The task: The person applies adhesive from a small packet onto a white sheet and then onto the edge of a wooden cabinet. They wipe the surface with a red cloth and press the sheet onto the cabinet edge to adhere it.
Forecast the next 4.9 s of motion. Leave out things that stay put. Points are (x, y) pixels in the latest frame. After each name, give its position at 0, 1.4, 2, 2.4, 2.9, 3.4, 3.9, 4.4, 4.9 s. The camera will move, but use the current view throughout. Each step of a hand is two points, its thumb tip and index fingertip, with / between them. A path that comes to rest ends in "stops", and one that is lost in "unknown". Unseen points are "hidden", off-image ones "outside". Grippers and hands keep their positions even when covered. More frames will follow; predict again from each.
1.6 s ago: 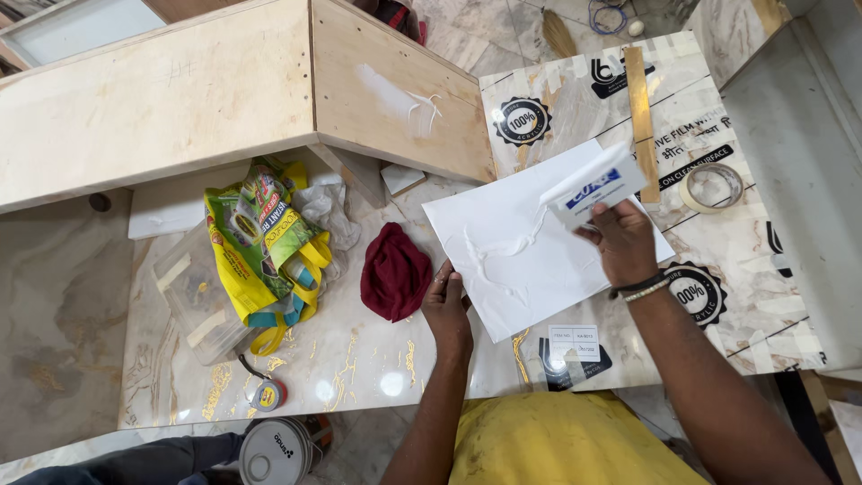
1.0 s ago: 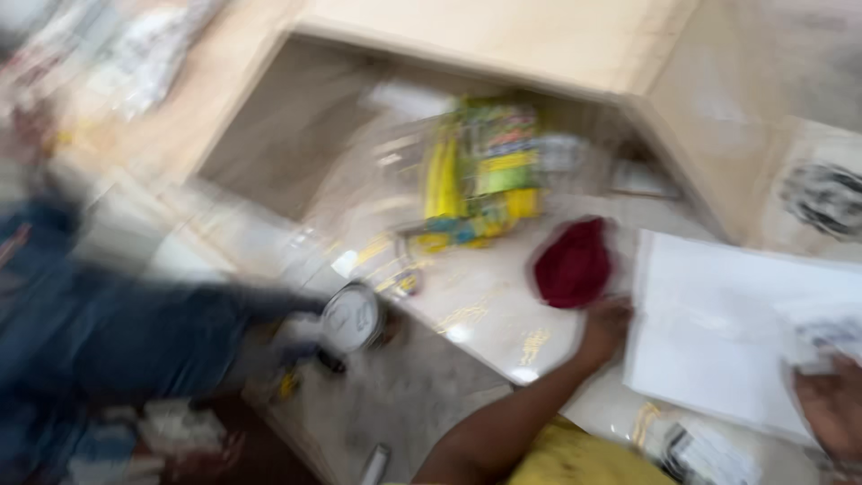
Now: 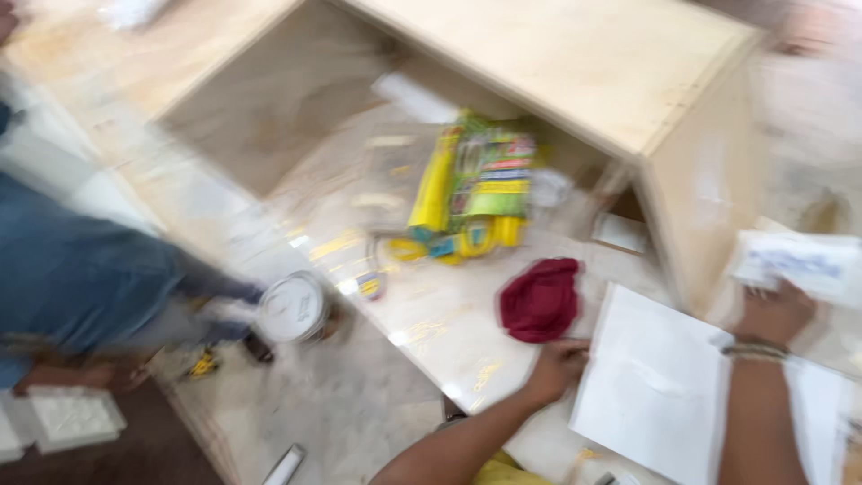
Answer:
white-backed marble-pattern laminate sheet: (694, 397) (664, 368) (700, 406) (705, 408) (709, 410) (707, 409) (709, 411) stops
small white and blue glue spreader card: (800, 264) (738, 299) (736, 195) (737, 195) (716, 189) (711, 201) (768, 391) (652, 373) (779, 446)
left hand: (591, 358)/(597, 349) (602, 341)/(605, 339) (591, 340)/(591, 346) (594, 340)/(592, 348) (595, 342)/(593, 349) (590, 344)/(590, 344) (587, 352)/(601, 346) (605, 357)/(622, 344) (594, 338)/(615, 338)
right hand: (759, 271)/(777, 268) (758, 317)/(760, 293) (739, 210)/(754, 191) (739, 212)/(752, 189) (712, 212)/(719, 179) (700, 221)/(716, 182) (765, 407)/(781, 384) (653, 403)/(660, 378) (771, 454)/(776, 438)

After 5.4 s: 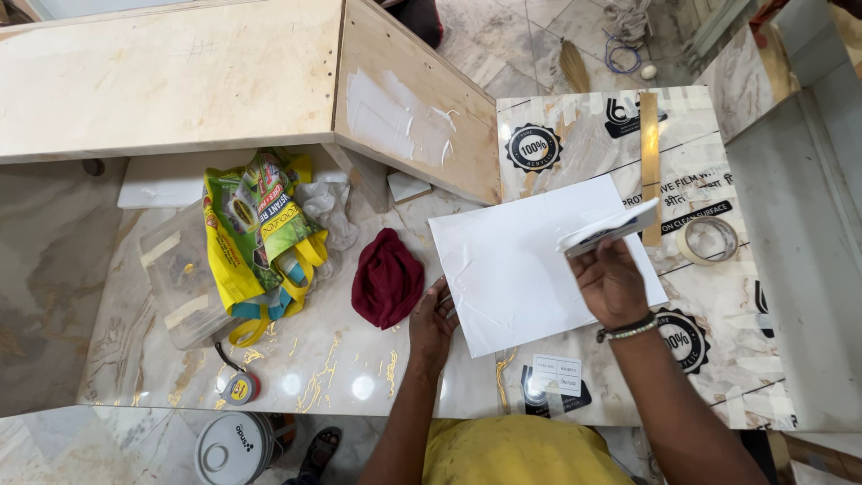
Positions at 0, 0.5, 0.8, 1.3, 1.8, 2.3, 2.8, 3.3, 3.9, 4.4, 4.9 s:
small white and blue glue spreader card: (609, 228) (498, 100) (436, 160) (446, 201) (436, 128) (446, 96) (466, 105) (484, 123) (448, 165) (622, 247) (566, 228)
dark red cloth: (387, 279) (387, 279) (387, 279) (387, 279) (387, 279) (387, 279) (387, 279) (369, 234) (367, 242) (365, 237) (359, 264)
left hand: (431, 288)/(451, 277) (425, 291)/(453, 284) (424, 293)/(455, 283) (423, 292)/(454, 283) (421, 291)/(456, 281) (416, 289)/(457, 282) (433, 299)/(433, 292) (387, 243)/(381, 243) (385, 245)/(380, 241) (384, 250)/(380, 244) (393, 284)/(382, 274)
right hand: (604, 242)/(598, 232) (495, 117)/(492, 110) (450, 173)/(443, 154) (466, 222)/(456, 198) (456, 147)/(448, 123) (447, 111)/(451, 93) (470, 115)/(471, 117) (489, 130)/(488, 130) (454, 175)/(453, 156) (631, 258)/(620, 240) (573, 238)/(563, 228)

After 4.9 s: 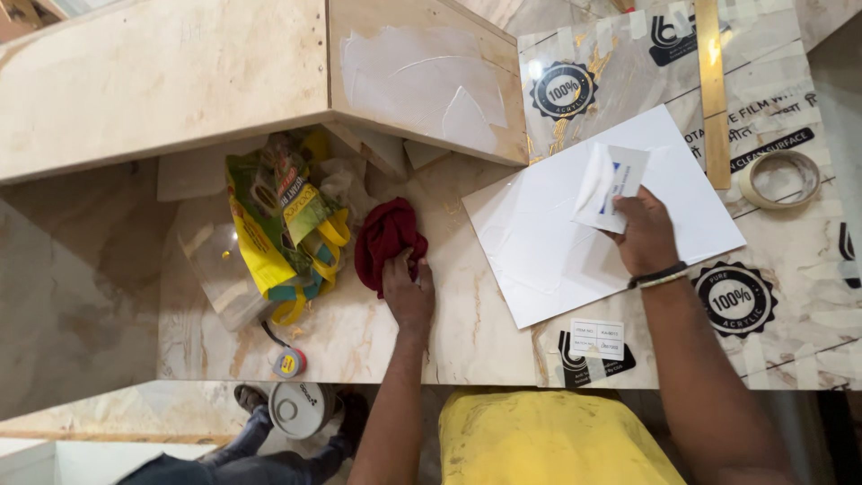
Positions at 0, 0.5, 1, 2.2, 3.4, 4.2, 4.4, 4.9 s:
white-backed marble-pattern laminate sheet: (601, 216) (601, 216) (601, 216) (577, 232) (556, 234) (544, 252) (545, 256) (549, 260)
small white and blue glue spreader card: (609, 186) (534, 76) (506, 122) hidden (554, 248) (524, 261) (528, 97) (523, 86)
dark red cloth: (388, 242) (393, 218) (395, 215) (399, 226) stops
left hand: (423, 261)/(412, 250) (417, 225)/(409, 232) (419, 222)/(413, 232) (440, 295)/(476, 266) (435, 335)/(471, 282) (414, 355)/(458, 297) (408, 354)/(457, 304) (392, 342)/(452, 303)
right hand: (617, 197)/(605, 186) (538, 95)/(536, 89) (524, 138)/(520, 131) unknown

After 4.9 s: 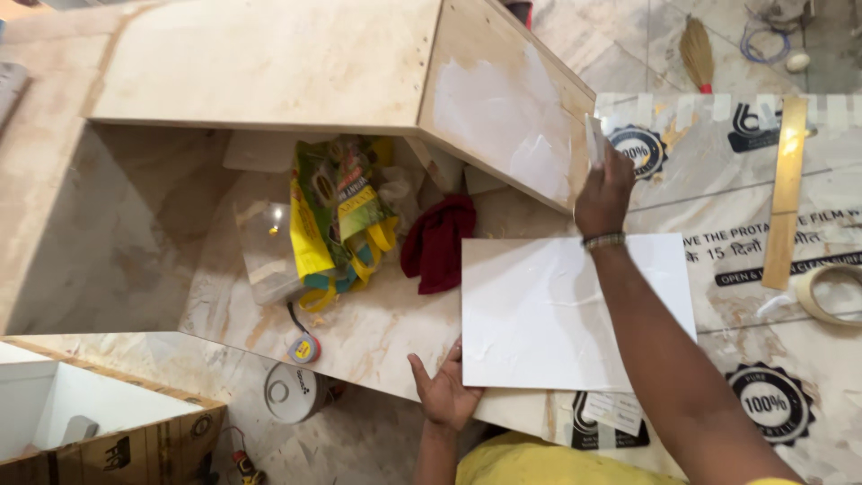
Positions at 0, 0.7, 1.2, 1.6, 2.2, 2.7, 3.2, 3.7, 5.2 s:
small white and blue glue spreader card: (594, 140) (494, 130) (402, 122) (443, 161) (559, 283) (265, 365) (24, 295) hidden (23, 294)
left hand: (407, 355)/(473, 332) (408, 358)/(473, 331) (406, 359)/(471, 332) (414, 374)/(441, 336) (467, 390)/(462, 349) outside outside/(184, 479) (94, 396)/(117, 387) (157, 381)/(179, 374)
right hand: (588, 166)/(591, 144) (449, 71)/(462, 50) (419, 163)/(423, 117) (465, 189)/(464, 162) (582, 294)/(559, 282) (275, 365)/(263, 353) (46, 314)/(46, 307) outside (106, 309)/(121, 314)

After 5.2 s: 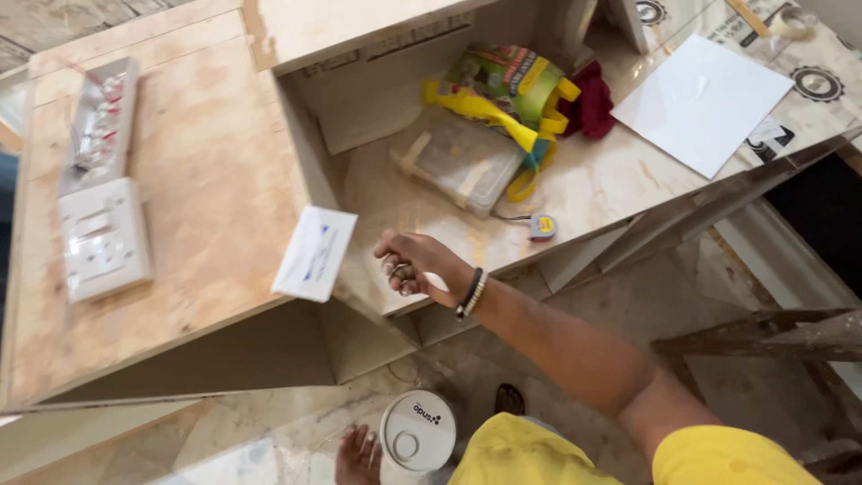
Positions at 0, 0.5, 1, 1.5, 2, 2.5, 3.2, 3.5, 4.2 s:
white-backed marble-pattern laminate sheet: (702, 104) (702, 104) (702, 104) (702, 104) (738, 64) outside outside outside outside
left hand: (348, 433)/(357, 422) (547, 304)/(551, 302) (649, 153)/(629, 164) (649, 134)/(633, 148) (661, 94)/(652, 99) (651, 71)/(655, 67) (669, 55)/(665, 49) (741, 18)/(714, 11) outside
right hand: (398, 233)/(393, 252) (754, 201)/(725, 204) outside/(830, 105) (798, 46)/(779, 71) outside/(789, 22) outside outside outside outside

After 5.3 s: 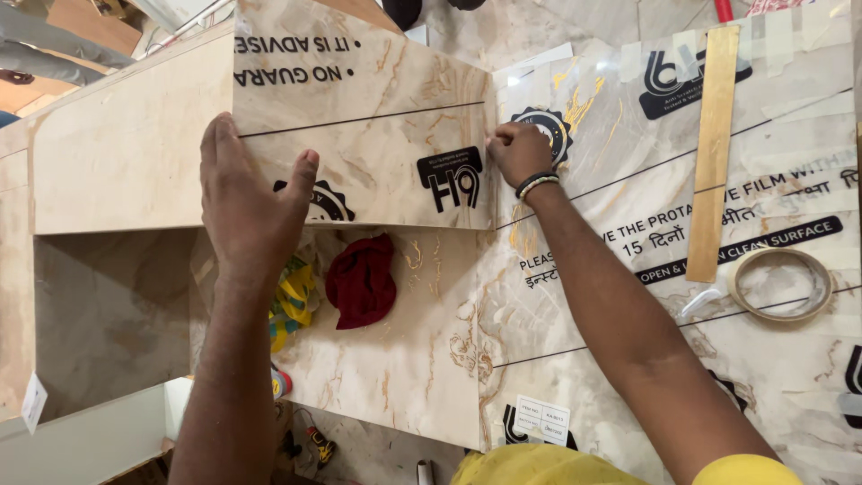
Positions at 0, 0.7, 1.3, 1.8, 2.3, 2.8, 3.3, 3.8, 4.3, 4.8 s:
white-backed marble-pattern laminate sheet: (361, 124) (363, 124) (362, 124) (363, 128) (365, 134) (364, 135) (367, 137) (364, 138) (362, 139) (356, 142)
left hand: (309, 157)/(224, 116) (315, 154)/(229, 112) (319, 154)/(230, 110) (316, 168)/(231, 126) (311, 176)/(230, 134) (316, 183)/(229, 135) (321, 201)/(238, 133) (415, 233)/(393, 155) (420, 228)/(423, 197) (416, 226)/(422, 202)
right hand: (489, 141)/(496, 142) (487, 149)/(492, 136) (489, 159)/(486, 134) (487, 165)/(489, 145) (487, 191)/(488, 140) (492, 200)/(492, 138) (493, 201)/(494, 138) (495, 201)/(495, 136) (494, 200)/(495, 137) (477, 75)/(479, 64)

